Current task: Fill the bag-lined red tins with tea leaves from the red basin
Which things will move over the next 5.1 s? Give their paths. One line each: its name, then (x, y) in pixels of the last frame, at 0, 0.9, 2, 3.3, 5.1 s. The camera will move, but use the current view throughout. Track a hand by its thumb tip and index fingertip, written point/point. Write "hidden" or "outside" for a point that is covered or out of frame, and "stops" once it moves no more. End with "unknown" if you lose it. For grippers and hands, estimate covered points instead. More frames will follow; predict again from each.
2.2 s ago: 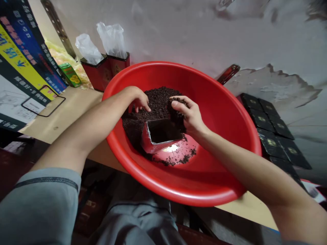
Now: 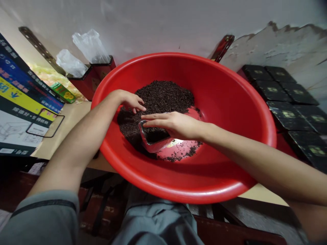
bag-lined red tin: (155, 137) (155, 137) (164, 121) (164, 130) (166, 129)
left hand: (146, 111)/(145, 105) (148, 110)/(147, 101) (150, 105)/(155, 107) (164, 104)/(148, 116) (164, 104)/(151, 117)
right hand: (162, 126)/(143, 128) (180, 83)/(189, 88) (165, 92)/(172, 87) (170, 91)/(177, 85) (168, 99)/(169, 87)

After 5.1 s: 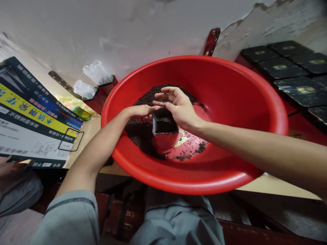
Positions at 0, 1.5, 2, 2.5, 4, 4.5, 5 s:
left hand: (162, 107)/(153, 121) (160, 108)/(156, 114) (158, 106)/(154, 114) (159, 105)/(153, 120) (159, 105)/(154, 123) (159, 107)/(156, 116) (157, 105)/(153, 112)
right hand: (158, 102)/(159, 92) (168, 106)/(165, 100) (168, 101)/(164, 92) (156, 82)/(163, 73) (172, 92)/(181, 87) (171, 108)/(172, 96) (171, 100)/(170, 94)

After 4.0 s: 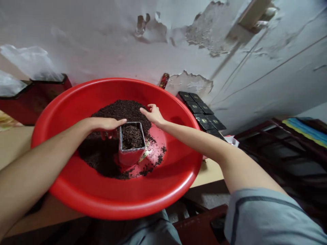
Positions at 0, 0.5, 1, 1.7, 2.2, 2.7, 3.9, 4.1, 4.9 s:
left hand: (128, 120)/(121, 138) (129, 122)/(122, 130) (126, 120)/(120, 126) (111, 128)/(119, 124) (116, 111)/(117, 106) (132, 140)/(133, 139) unknown
right hand: (140, 110)/(147, 107) (136, 124)/(138, 113) (137, 116)/(136, 110) (127, 121)/(134, 118) (148, 105)/(128, 117) (141, 102)/(143, 100) (146, 92)/(148, 100) (147, 91)/(150, 100) (148, 90)/(150, 99)

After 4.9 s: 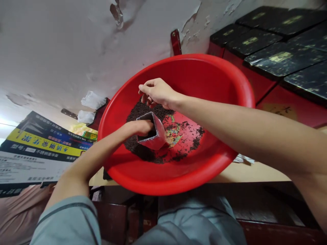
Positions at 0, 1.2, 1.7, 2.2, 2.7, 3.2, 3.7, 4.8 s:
bag-lined red tin: (153, 133) (152, 133) (153, 134) (154, 134) (154, 131) (153, 131) (151, 134) (153, 146)
left hand: (143, 131)/(149, 133) (137, 134)/(142, 139) unknown
right hand: (130, 86)/(139, 91) (131, 84)/(135, 92) (129, 87)/(123, 96) (147, 115)/(133, 105) (147, 104)/(138, 96) (146, 103)/(136, 92) (144, 103)/(136, 98) (143, 106)/(139, 105)

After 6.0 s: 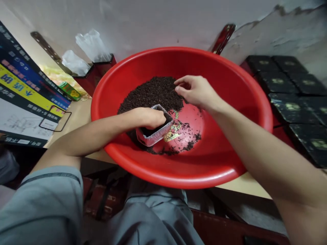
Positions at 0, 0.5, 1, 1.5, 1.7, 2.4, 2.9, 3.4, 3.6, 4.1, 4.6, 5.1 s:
left hand: (157, 125)/(160, 131) (155, 128)/(151, 126) (158, 90)/(155, 92) (151, 91)/(154, 92) (147, 92)/(150, 92) (142, 95)/(146, 93) (143, 97)/(148, 93) (144, 100)/(148, 94) (143, 100)/(148, 94) (141, 100)/(143, 93) stops
right hand: (173, 88)/(172, 86) (179, 107)/(189, 94) (171, 103)/(182, 90) (175, 99)/(177, 94) (176, 100)/(176, 93) (155, 100)/(155, 90) (155, 126)/(143, 126) (145, 131)/(151, 128) (146, 127)/(146, 129) (166, 102)/(161, 80) (163, 108)/(147, 94) (161, 106)/(147, 94)

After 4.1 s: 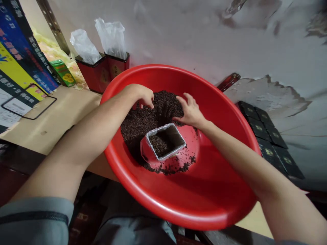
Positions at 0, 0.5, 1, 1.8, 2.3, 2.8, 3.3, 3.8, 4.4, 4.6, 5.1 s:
right hand: (174, 118)/(175, 96) (165, 121)/(154, 103) (164, 119)/(154, 103) (163, 112)/(157, 108) (163, 110)/(157, 107) (163, 109)/(158, 106) (163, 109)/(158, 106) (168, 106)/(161, 101) (171, 111)/(164, 100) (171, 130)/(162, 121) (165, 146)/(160, 133)

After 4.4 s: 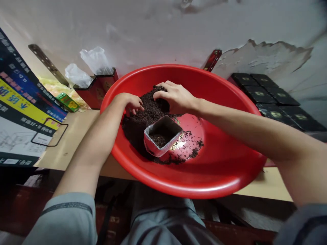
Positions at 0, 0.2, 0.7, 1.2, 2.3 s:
right hand: (161, 106)/(152, 99) (165, 122)/(155, 116) (164, 137)/(156, 128) (161, 141)/(157, 135) (161, 143)/(149, 130)

